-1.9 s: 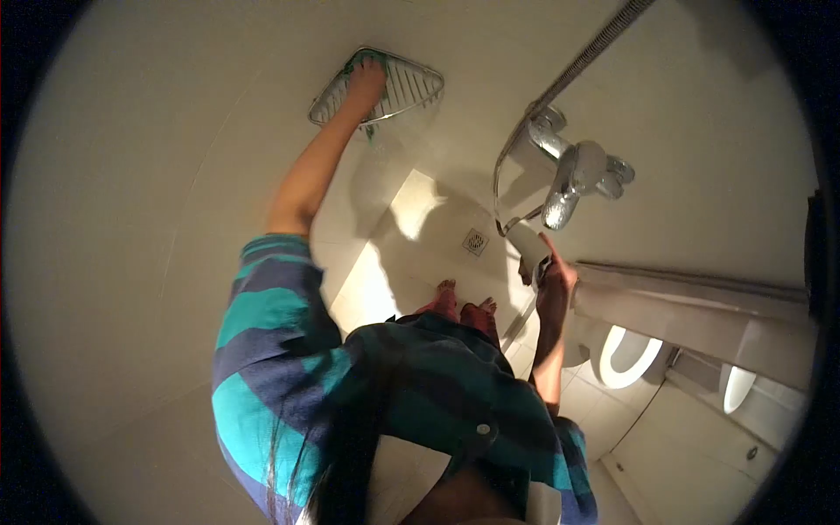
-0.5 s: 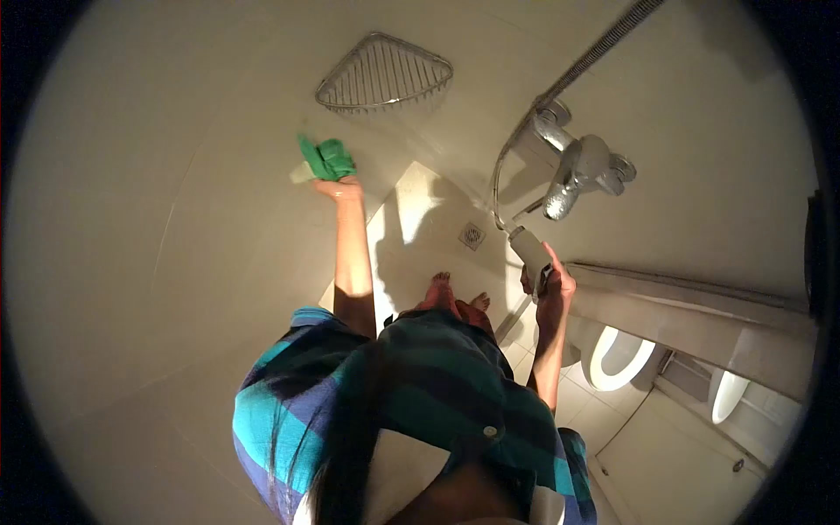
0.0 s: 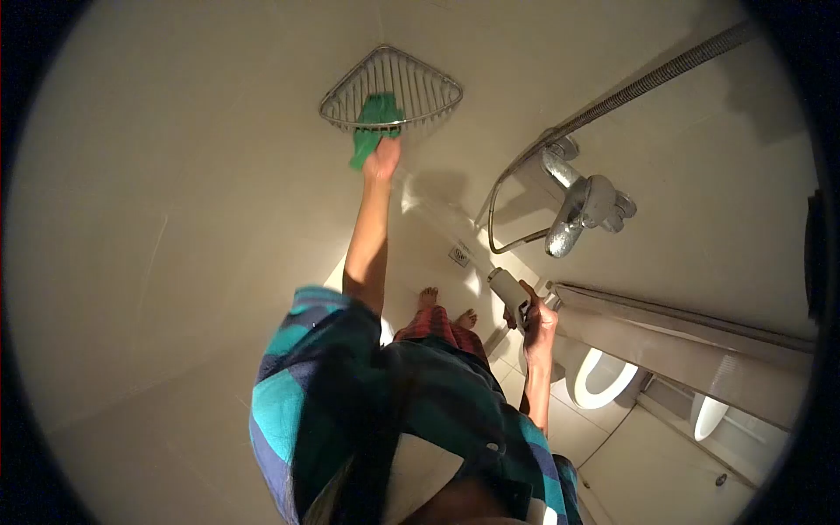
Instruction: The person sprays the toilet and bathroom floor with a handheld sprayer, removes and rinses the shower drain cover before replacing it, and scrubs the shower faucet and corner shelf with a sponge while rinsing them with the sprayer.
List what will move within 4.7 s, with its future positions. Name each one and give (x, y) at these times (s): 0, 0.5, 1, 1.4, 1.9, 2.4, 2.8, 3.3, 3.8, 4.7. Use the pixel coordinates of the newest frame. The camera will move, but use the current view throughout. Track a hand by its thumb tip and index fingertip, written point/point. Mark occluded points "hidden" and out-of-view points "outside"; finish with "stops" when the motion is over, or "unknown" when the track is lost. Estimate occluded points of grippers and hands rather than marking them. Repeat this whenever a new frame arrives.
green cleaning cloth with sponge: (375, 122) (374, 131) (358, 131) (389, 120) (389, 113) (392, 117) (389, 107) (418, 99) (415, 113) (434, 102)
white handheld sprayer: (512, 294) (519, 290) (522, 301) (542, 295) (554, 289) (543, 299) (552, 285) (553, 291) (555, 286) (547, 286)
left hand: (363, 125)/(370, 111) (365, 127)/(374, 116) (365, 118)/(360, 113) (384, 92)/(379, 87) (385, 105)/(381, 101) (390, 95)/(384, 94) (379, 85)/(374, 87) (407, 96)/(404, 91) (418, 109)/(402, 100) (435, 106)/(436, 93)
right hand: (537, 308)/(521, 285) (542, 303)/(525, 280) (548, 312)/(529, 287) (566, 308)/(549, 283) (576, 312)/(559, 278) (567, 323)/(552, 291) (573, 308)/(558, 280) (575, 311)/(560, 284) (578, 309)/(561, 281) (570, 304)/(552, 275)

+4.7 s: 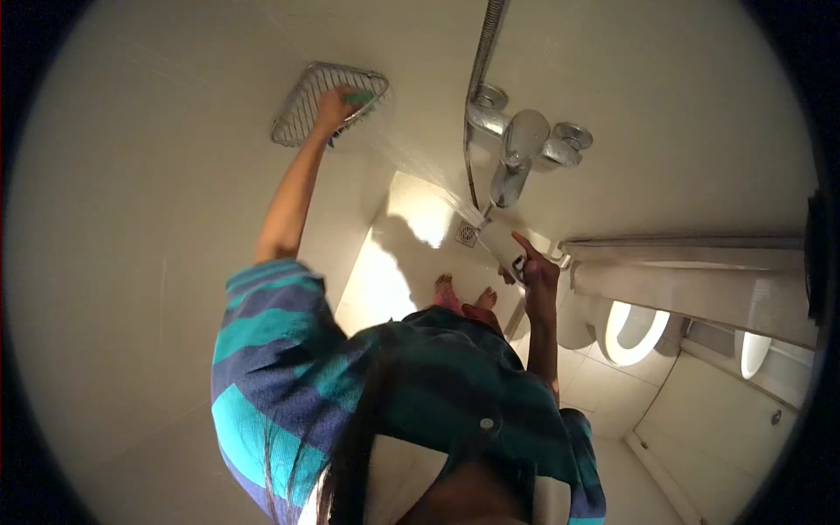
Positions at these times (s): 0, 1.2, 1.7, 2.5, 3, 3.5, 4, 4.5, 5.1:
green cleaning cloth with sponge: (357, 100) (373, 101) (304, 170) (309, 155) (258, 132) (282, 138) (240, 155) (295, 138) (266, 161)
white handheld sprayer: (504, 251) (492, 269) (503, 262) (464, 260) (524, 288) (509, 287) (507, 284) (486, 294) (479, 294)
left hand: (358, 104)/(356, 91) (376, 83)/(373, 90) (282, 171)/(294, 157) (269, 159)/(288, 135) (279, 121)/(277, 112) (285, 127)/(285, 128) (248, 167)/(241, 161) (267, 154)/(271, 138) (245, 158)/(245, 144)
right hand: (531, 266)/(512, 237) (518, 283)/(502, 252) (527, 285)/(514, 248) (497, 284)/(477, 244) (548, 316)/(534, 272) (538, 303)/(520, 265) (534, 306)/(516, 267) (511, 314)/(496, 277) (506, 316)/(490, 277)

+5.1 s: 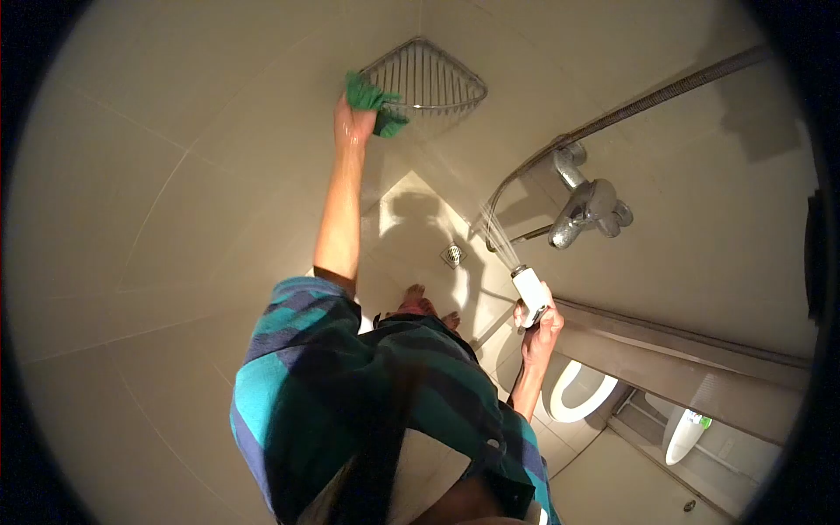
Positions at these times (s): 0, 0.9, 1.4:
left hand: (356, 88)/(364, 76) (390, 88)/(387, 86) (402, 89)/(395, 87)

